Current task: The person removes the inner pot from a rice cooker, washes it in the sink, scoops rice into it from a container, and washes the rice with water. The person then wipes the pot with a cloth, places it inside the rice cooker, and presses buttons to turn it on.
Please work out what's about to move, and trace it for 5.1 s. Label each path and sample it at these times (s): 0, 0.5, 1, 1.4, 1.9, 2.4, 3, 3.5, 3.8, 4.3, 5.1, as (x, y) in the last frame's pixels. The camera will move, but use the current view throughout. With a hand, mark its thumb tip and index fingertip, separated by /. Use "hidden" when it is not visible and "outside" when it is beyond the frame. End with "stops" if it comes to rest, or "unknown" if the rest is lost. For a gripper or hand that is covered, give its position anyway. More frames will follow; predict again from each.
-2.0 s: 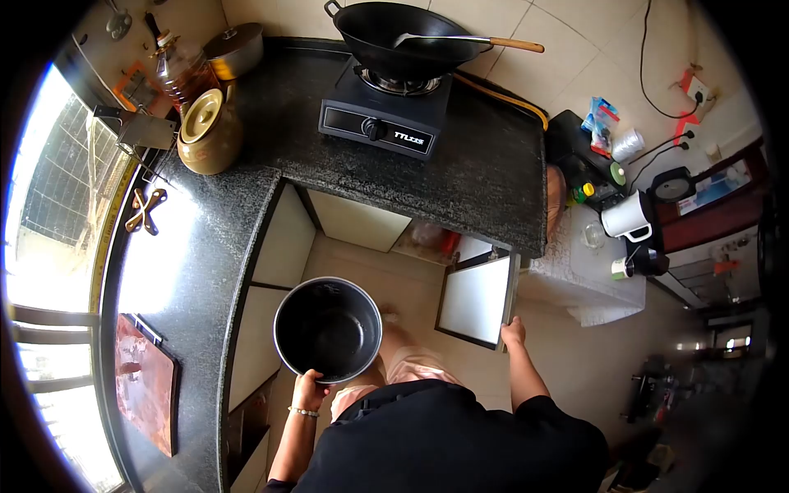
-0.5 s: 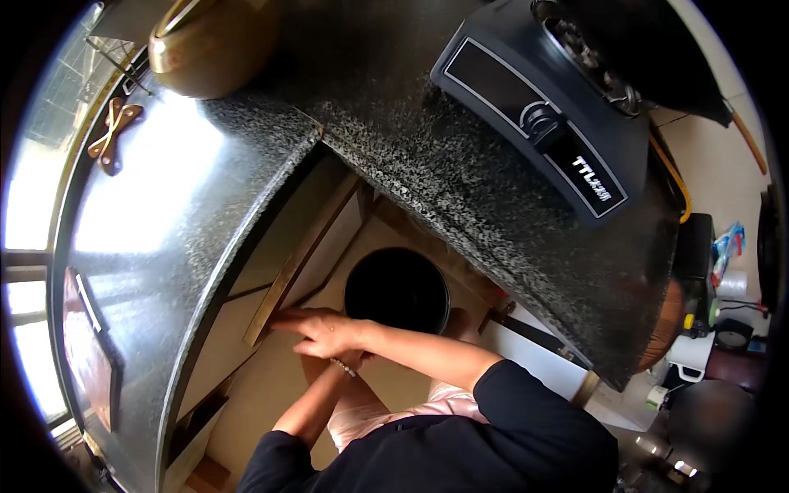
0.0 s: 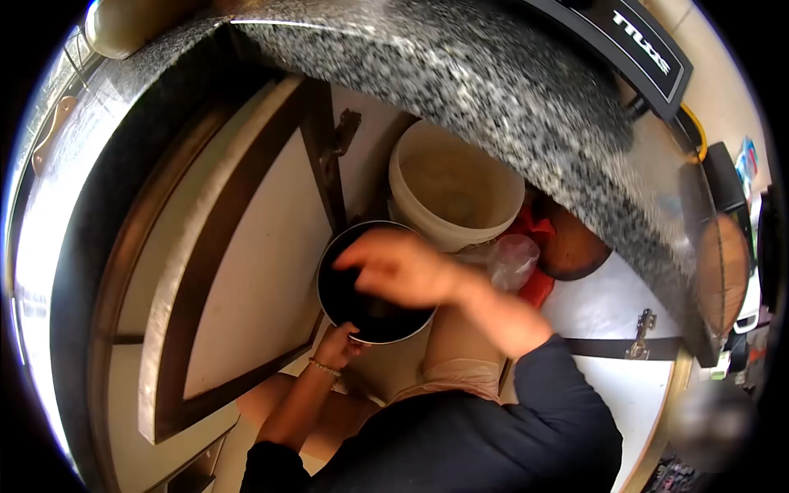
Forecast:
black rice cooker inner pot: (376, 286) (392, 283) stops
translucent plastic measuring cup: hidden hidden (418, 194) (425, 190) (454, 175) (418, 247) (449, 177) (436, 207) (446, 179) (432, 235) (450, 195)
left hand: (355, 323)/(362, 324) (366, 328)/(371, 325) stops
right hand: (367, 278)/(347, 262) (454, 211)/(458, 205) (422, 197)/(421, 189) (440, 183)/(437, 187) (472, 170)/(462, 171) (434, 267)/(435, 240) (454, 191)/(458, 155) (443, 203)/(437, 202) (457, 176)/(449, 179) (446, 252)/(451, 216) (454, 207)/(461, 174)

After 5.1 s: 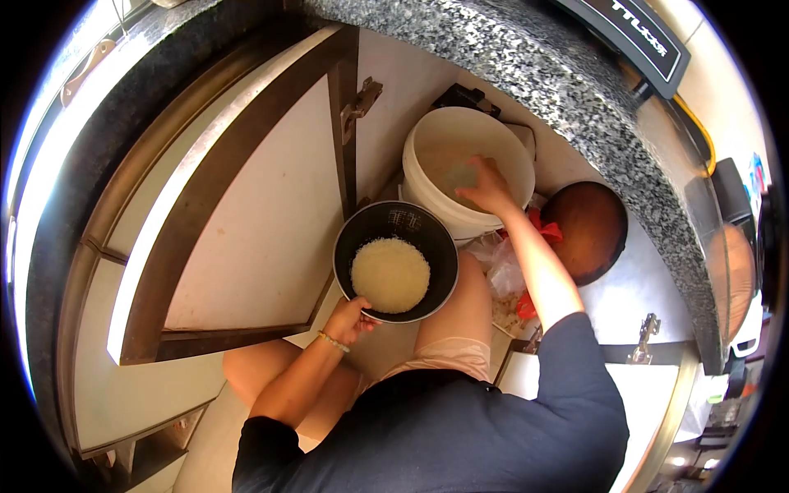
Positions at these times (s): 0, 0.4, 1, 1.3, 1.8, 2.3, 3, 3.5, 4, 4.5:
black rice cooker inner pot: (396, 261) (397, 262) (396, 262) (396, 262) (388, 265) (404, 314) hidden hidden hidden hidden
white cabinet door with dark frame: (641, 401) (641, 401) (641, 401) (641, 401) (641, 401) (641, 401) (641, 401) (641, 401) (641, 401) (625, 449)
cream cabinet door with brown frame: (244, 210) (244, 210) (244, 210) (244, 210) (244, 210) (244, 210) (247, 160) (396, 231) (408, 203) (408, 203)
translucent plastic measuring cup: (461, 177) (459, 183) (455, 192) (437, 216) (477, 170) hidden hidden hidden hidden hidden
left hand: (367, 301)/(374, 302) (367, 300)/(374, 300) (366, 300)/(374, 298) (365, 300)/(372, 300) (358, 306)/(366, 304) (357, 386)/(365, 381) unknown
right hand: (464, 189)/(473, 158) (459, 205)/(455, 188) (461, 218)/(472, 179) (446, 247)/(454, 213) (480, 188)/(494, 167) (429, 355)/(411, 330) unknown

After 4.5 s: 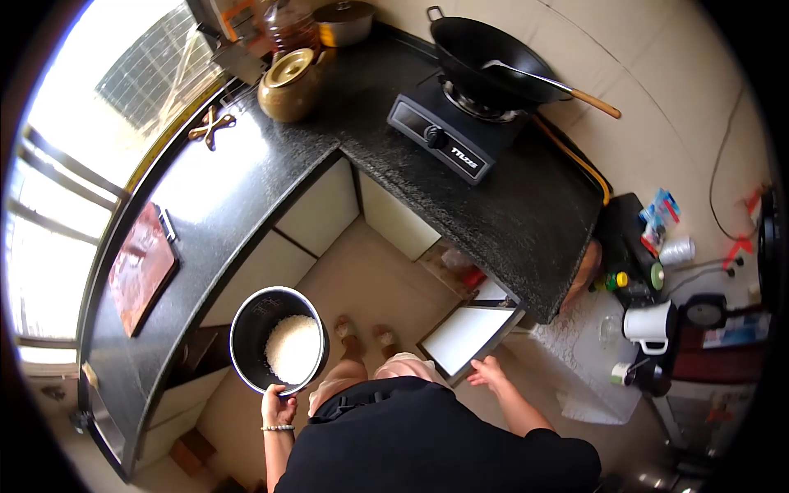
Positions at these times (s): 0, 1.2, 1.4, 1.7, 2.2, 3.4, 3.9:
black rice cooker inner pot: (279, 341) (222, 467) (213, 473) (182, 475) (149, 476) (114, 407) (115, 407)
white cabinet door with dark frame: (466, 338) hidden hidden hidden hidden (72, 413) hidden
left hand: (281, 385)/(287, 387) (248, 483)/(248, 480) (234, 492)/(233, 490) outside/(200, 490) (161, 491)/(162, 490) (118, 422)/(120, 422) (119, 421)/(120, 419)
right hand: (471, 360)/(477, 362) (213, 450)/(217, 443) (212, 457)/(214, 454) (177, 460)/(180, 458) (145, 463)/(147, 462) (119, 408)/(121, 409) (90, 401)/(85, 395)

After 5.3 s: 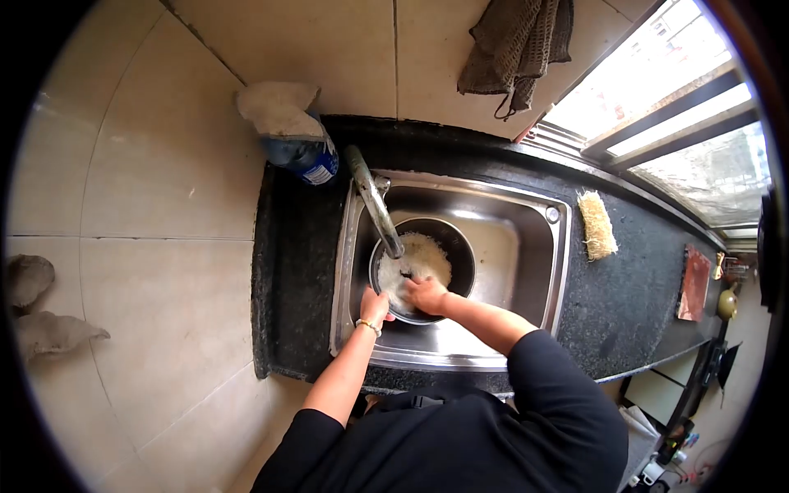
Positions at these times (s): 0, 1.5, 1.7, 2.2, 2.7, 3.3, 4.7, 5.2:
black rice cooker inner pot: (422, 269) (422, 269) (421, 270) (421, 270) (427, 269) (427, 269) (421, 269) (435, 280)
left hand: (384, 294)/(383, 286) (386, 294)/(383, 289) (385, 294)/(384, 287) (387, 293)/(386, 287) (396, 278)/(387, 260) (392, 250)/(397, 248) (380, 281)/(374, 267) (386, 281)/(386, 266)
right hand: (416, 297)/(405, 284) (426, 295)/(419, 279) (434, 283)/(435, 280) (426, 282)/(417, 271) (404, 270)/(403, 265) (408, 280)/(410, 260) (450, 280)/(452, 272) (478, 286)/(484, 283)

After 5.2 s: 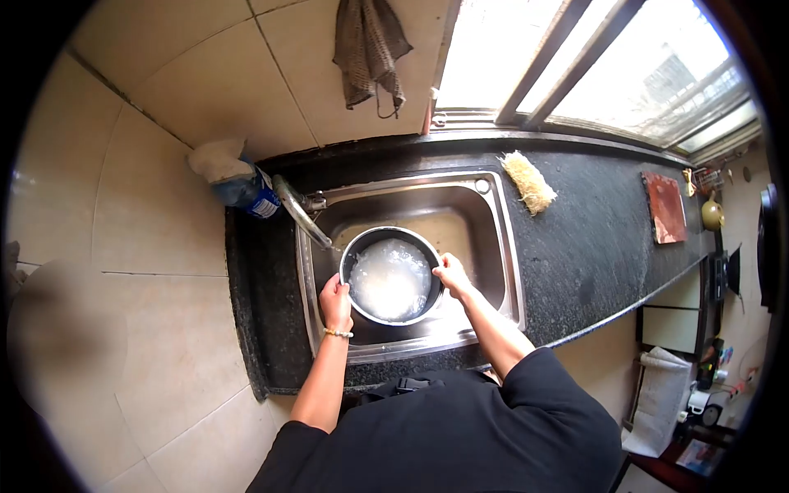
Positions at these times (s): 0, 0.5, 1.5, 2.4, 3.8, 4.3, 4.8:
black rice cooker inner pot: (391, 275) (421, 284) (478, 288) (494, 292) (485, 293) stops
left hand: (345, 285)/(343, 273) (360, 300)/(353, 286) (411, 298)/(415, 291) (440, 302)/(444, 294) (423, 298)/(427, 288) (431, 304)/(435, 294) (432, 304)/(435, 295)
right hand: (434, 271)/(438, 266) (475, 281)/(483, 277) (535, 285)/(542, 283) (547, 288)/(557, 288) (541, 293)/(550, 292) stops

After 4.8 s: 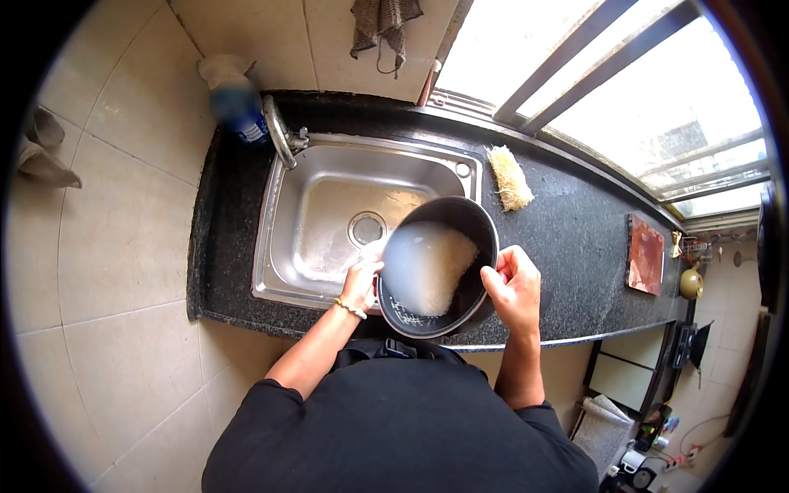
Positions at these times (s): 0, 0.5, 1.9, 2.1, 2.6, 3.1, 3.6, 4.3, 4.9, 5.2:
black rice cooker inner pot: (438, 267) (434, 263) (427, 251) (425, 251) (396, 241) (344, 218) (343, 225) (344, 232) stops
left hand: (380, 263)/(386, 256) (379, 261)/(385, 253) (379, 259)/(388, 250) (377, 260)/(387, 251) (330, 229)/(330, 222) (299, 151)/(300, 133) (288, 168)/(295, 156) (293, 176)/(296, 161) (294, 168)/(298, 158) (294, 165)/(299, 166)
right hand: (487, 268)/(499, 271) (482, 260)/(498, 263) (454, 238)/(471, 238) (453, 238)/(470, 237) (454, 258)/(463, 260) (376, 259)/(371, 259) (371, 263)/(368, 265) (372, 267)/(372, 271) stops

